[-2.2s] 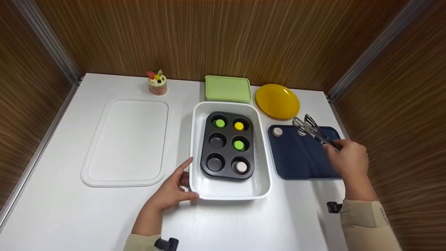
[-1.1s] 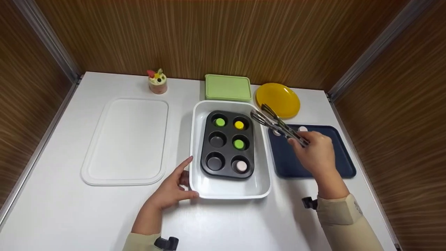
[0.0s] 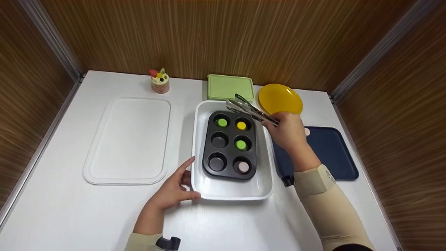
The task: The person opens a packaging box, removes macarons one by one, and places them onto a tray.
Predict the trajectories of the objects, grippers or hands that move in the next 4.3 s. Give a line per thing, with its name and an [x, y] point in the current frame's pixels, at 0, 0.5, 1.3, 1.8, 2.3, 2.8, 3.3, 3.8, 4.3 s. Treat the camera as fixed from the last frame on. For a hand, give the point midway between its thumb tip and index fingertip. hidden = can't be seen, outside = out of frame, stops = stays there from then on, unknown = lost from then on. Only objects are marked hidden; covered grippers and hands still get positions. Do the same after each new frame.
metal tongs: [252, 112] [245, 114] [238, 120] [235, 122] [234, 123] [234, 121] [235, 120] [240, 118] [246, 118]
green macaron: [222, 123] [222, 123] [222, 123] [222, 123] [222, 123] [222, 123] [222, 120] [225, 117] [230, 113]
right hand: [270, 121] [260, 121] [254, 127] [252, 128] [252, 128] [251, 128] [252, 127] [256, 127] [263, 128]

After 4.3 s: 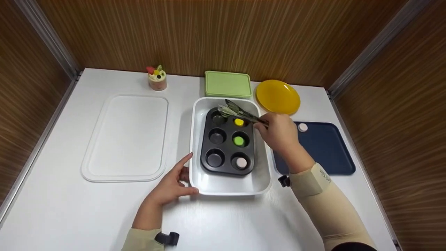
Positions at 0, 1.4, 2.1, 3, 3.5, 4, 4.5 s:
metal tongs: [243, 114] [309, 123] [329, 126] [333, 132] [337, 130] [325, 127] [313, 133]
green macaron: [227, 109] [292, 111] [317, 118] [321, 127] stops
right hand: [260, 123] [325, 131] [344, 136] [348, 141] [351, 138] [341, 138] [328, 144]

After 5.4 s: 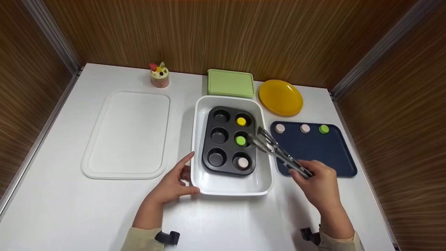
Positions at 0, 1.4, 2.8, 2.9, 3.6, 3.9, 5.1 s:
metal tongs: [279, 153] [265, 168] [266, 167] [266, 167] [284, 161] [297, 160] [311, 173]
pink macaron: [242, 162] [242, 162] [244, 160] [245, 158] [262, 148] [274, 145] [292, 158]
right hand: [297, 165] [284, 178] [283, 177] [285, 176] [301, 173] [313, 172] [328, 184]

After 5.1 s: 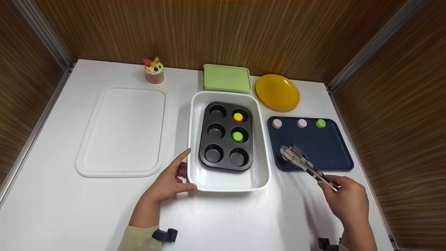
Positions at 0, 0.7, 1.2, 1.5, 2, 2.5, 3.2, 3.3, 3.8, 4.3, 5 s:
metal tongs: [309, 167] [306, 169] [308, 166] [300, 159] [284, 145] [264, 144] [258, 144] [258, 144] [256, 143] [255, 143] [262, 143]
right hand: [325, 178] [323, 179] [325, 177] [316, 170] [302, 157] [282, 154] [274, 152] [274, 152] [271, 151] [270, 151] [277, 153]

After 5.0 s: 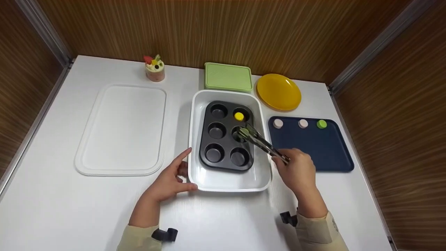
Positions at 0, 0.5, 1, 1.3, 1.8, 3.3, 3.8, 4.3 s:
metal tongs: [263, 144] [280, 146] [303, 145] [313, 150] [323, 159] [328, 174] [329, 166] [304, 140]
green macaron: [245, 132] [261, 131] [286, 128] [296, 133] [308, 143] [311, 158] stops
right hand: [279, 153] [296, 157] [320, 158] [328, 162] [338, 170] [344, 186] [344, 177] [319, 153]

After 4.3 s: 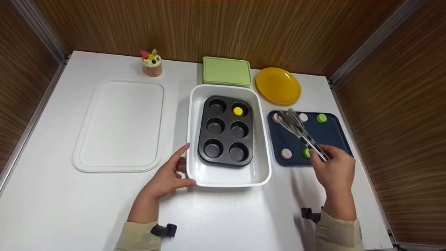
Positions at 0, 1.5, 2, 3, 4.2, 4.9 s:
metal tongs: [303, 135] [255, 115] [253, 115] [257, 115] [294, 126] [325, 135]
yellow macaron: [238, 111] [238, 111] [239, 110] [241, 108] [274, 109] [307, 116]
right hand: [319, 147] [273, 125] [271, 125] [275, 124] [312, 137] [343, 147]

